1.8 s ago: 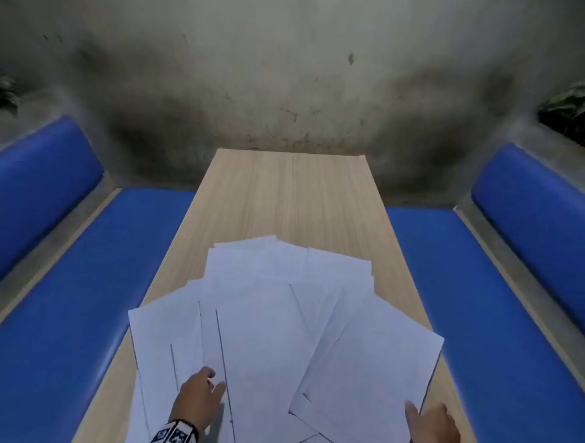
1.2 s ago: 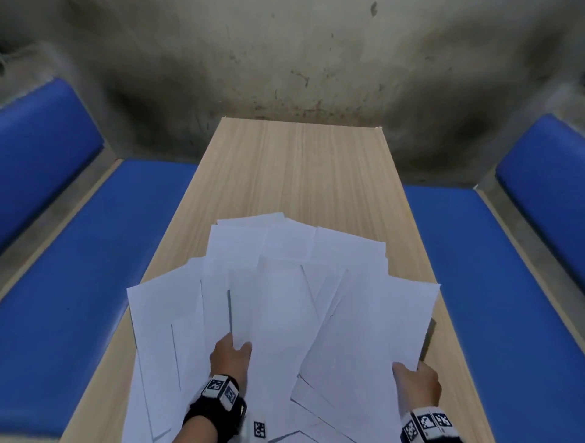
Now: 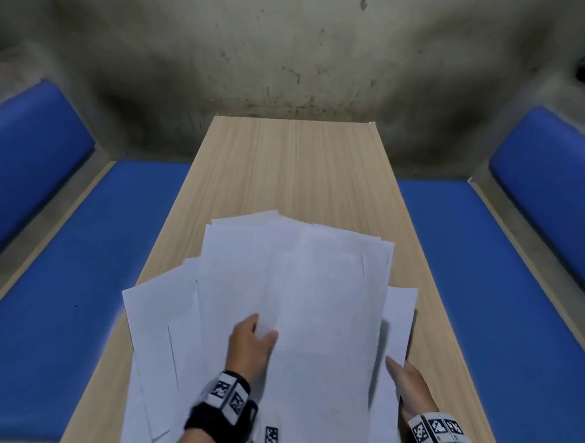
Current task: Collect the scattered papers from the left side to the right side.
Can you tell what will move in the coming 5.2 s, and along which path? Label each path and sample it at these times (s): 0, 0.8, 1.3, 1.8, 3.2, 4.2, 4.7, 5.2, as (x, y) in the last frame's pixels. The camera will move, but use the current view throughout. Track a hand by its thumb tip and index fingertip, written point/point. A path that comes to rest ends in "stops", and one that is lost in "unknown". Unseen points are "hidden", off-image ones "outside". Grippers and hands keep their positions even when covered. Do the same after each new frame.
white paper sheets: (315, 338) (304, 341) (302, 340) (303, 343) (302, 335) (296, 337) (295, 337) (289, 339)
left hand: (275, 335)/(273, 329) (224, 353)/(194, 356) (190, 355)/(186, 360) (174, 338)/(176, 340) (252, 308)/(236, 299) (177, 340)/(176, 336) (165, 358)/(143, 353) (136, 314)/(124, 342)
right hand: (385, 355)/(379, 357) (370, 379)/(371, 364) (371, 379)/(372, 364) (369, 378)/(369, 365) (362, 382)/(358, 370) (362, 380)/(362, 369) (364, 380)/(367, 368) (363, 381)/(362, 364)

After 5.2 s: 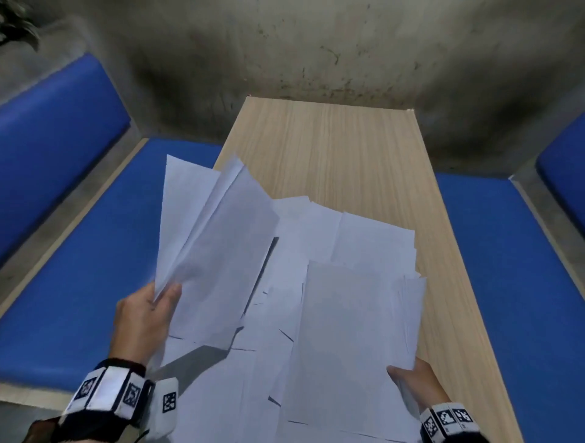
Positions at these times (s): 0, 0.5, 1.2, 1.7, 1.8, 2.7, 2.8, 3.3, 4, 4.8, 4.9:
white paper sheets: (320, 324) (317, 322) (325, 335) (325, 331) (324, 331) (321, 333) (322, 334) (330, 333) (345, 334) (340, 319) (339, 319)
left hand: (177, 287)/(166, 312) (270, 328)/(264, 307) (274, 346)/(263, 343) (237, 325)/(234, 332) (242, 321)/(239, 327) (184, 362)/(179, 360) (174, 352)/(171, 367) (102, 309)/(110, 314) (310, 328)/(308, 344) (269, 287)/(263, 288) (263, 289)/(259, 290)
right hand: (389, 373)/(388, 357) (391, 376)/(388, 364) (389, 378)/(388, 374) (389, 379)/(387, 371) (389, 379)/(388, 370) (389, 378)/(388, 367) (389, 377)/(389, 363) (392, 378)/(390, 366) (381, 366)/(383, 364) (386, 377)/(387, 366) (386, 377)/(387, 367)

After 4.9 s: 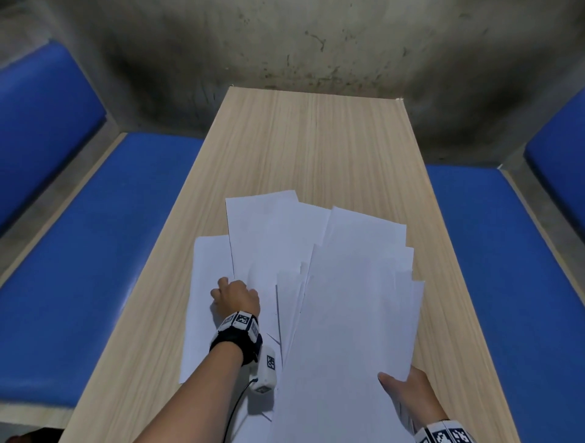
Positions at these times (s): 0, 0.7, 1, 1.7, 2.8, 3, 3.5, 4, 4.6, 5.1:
white paper sheets: (329, 320) (328, 322) (325, 325) (326, 331) (327, 326) (335, 339) (335, 337) (339, 334) (332, 332) (329, 331)
left hand: (249, 291)/(245, 291) (232, 295)/(218, 277) (189, 330)/(190, 327) (229, 328)/(198, 322) (251, 331)/(250, 304) (299, 377)/(307, 349) (253, 328)/(231, 327) (280, 322)/(270, 322) (219, 308)/(230, 294) (245, 304)/(238, 303)
right hand: (379, 379)/(380, 368) (380, 377)/(381, 365) (380, 379)/(381, 367) (377, 379)/(380, 369) (390, 357)/(381, 359) (376, 363)/(377, 361) (385, 385)/(382, 372) stops

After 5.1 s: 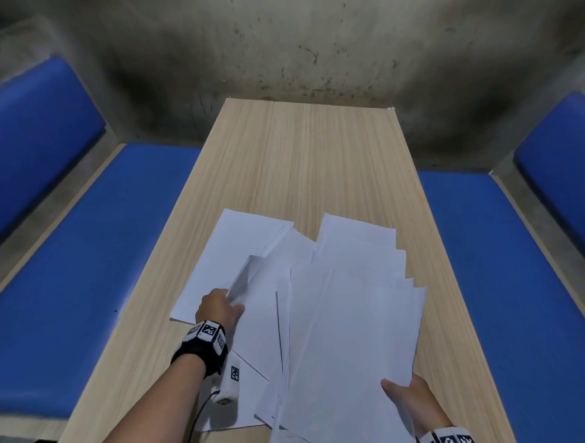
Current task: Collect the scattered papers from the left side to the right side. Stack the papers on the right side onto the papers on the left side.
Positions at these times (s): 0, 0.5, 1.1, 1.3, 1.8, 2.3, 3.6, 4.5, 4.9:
white paper sheets: (324, 333) (325, 333) (321, 333) (317, 330) (315, 329) (345, 354) (354, 349) (283, 347) (267, 348)
left hand: (242, 308)/(235, 307) (236, 303)/(227, 297) (213, 292)/(217, 296) (199, 273)/(208, 272) (246, 306)/(243, 298) (279, 340)/(290, 359) (213, 316)/(190, 305) (210, 374)/(211, 371) (222, 369)/(226, 357)
right hand: (383, 383)/(381, 373) (384, 384)/(382, 373) (381, 385)/(379, 372) (383, 383)/(381, 369) (383, 385)/(379, 374) (384, 378)/(380, 368) (396, 386)/(398, 376) (322, 356)/(314, 341) (311, 352)/(308, 343)

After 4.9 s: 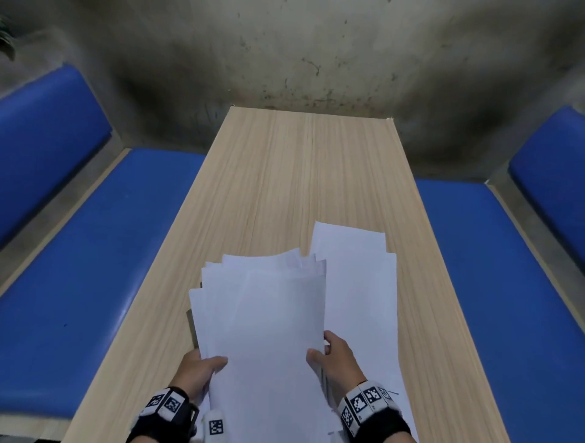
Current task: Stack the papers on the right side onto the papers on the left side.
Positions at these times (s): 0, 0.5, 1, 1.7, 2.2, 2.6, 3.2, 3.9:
white paper sheets: (270, 347) (258, 348) (261, 347) (259, 344) (266, 307) (294, 339) (303, 333) (278, 331)
left hand: (225, 367)/(229, 355) (198, 364)/(199, 363) (201, 359)/(197, 361) (196, 348)/(195, 339) (215, 296)/(217, 282) (257, 327)/(250, 326) (270, 318)/(264, 316) (242, 343)/(238, 344)
right hand: (312, 351)/(309, 342) (356, 328)/(378, 331) (384, 351)/(382, 349) (374, 361)/(367, 350) (363, 363)/(355, 355) (345, 356)/(342, 359) (353, 366)/(340, 351) (339, 393)/(330, 386)

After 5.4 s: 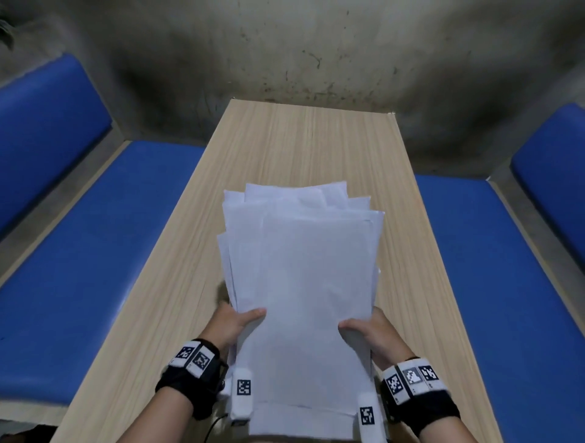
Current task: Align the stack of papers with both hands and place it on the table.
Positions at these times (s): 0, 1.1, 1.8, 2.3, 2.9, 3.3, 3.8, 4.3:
white paper sheets: (302, 306) (312, 275) (307, 279) (308, 277) (313, 264) (316, 274) (319, 283) (317, 291)
left hand: (268, 311)/(261, 304) (268, 289)/(257, 261) (268, 286)/(265, 267) (269, 282)/(264, 261) (279, 257)/(270, 243) (284, 253)/(278, 241) (253, 208)/(265, 224) (273, 265)/(272, 258)
right hand: (336, 328)/(335, 315) (363, 301)/(382, 267) (366, 305)/(371, 285) (349, 297)/(365, 273) (348, 287)/(355, 278) (349, 287)/(365, 256) (357, 300)/(362, 279) (364, 304)/(368, 267)

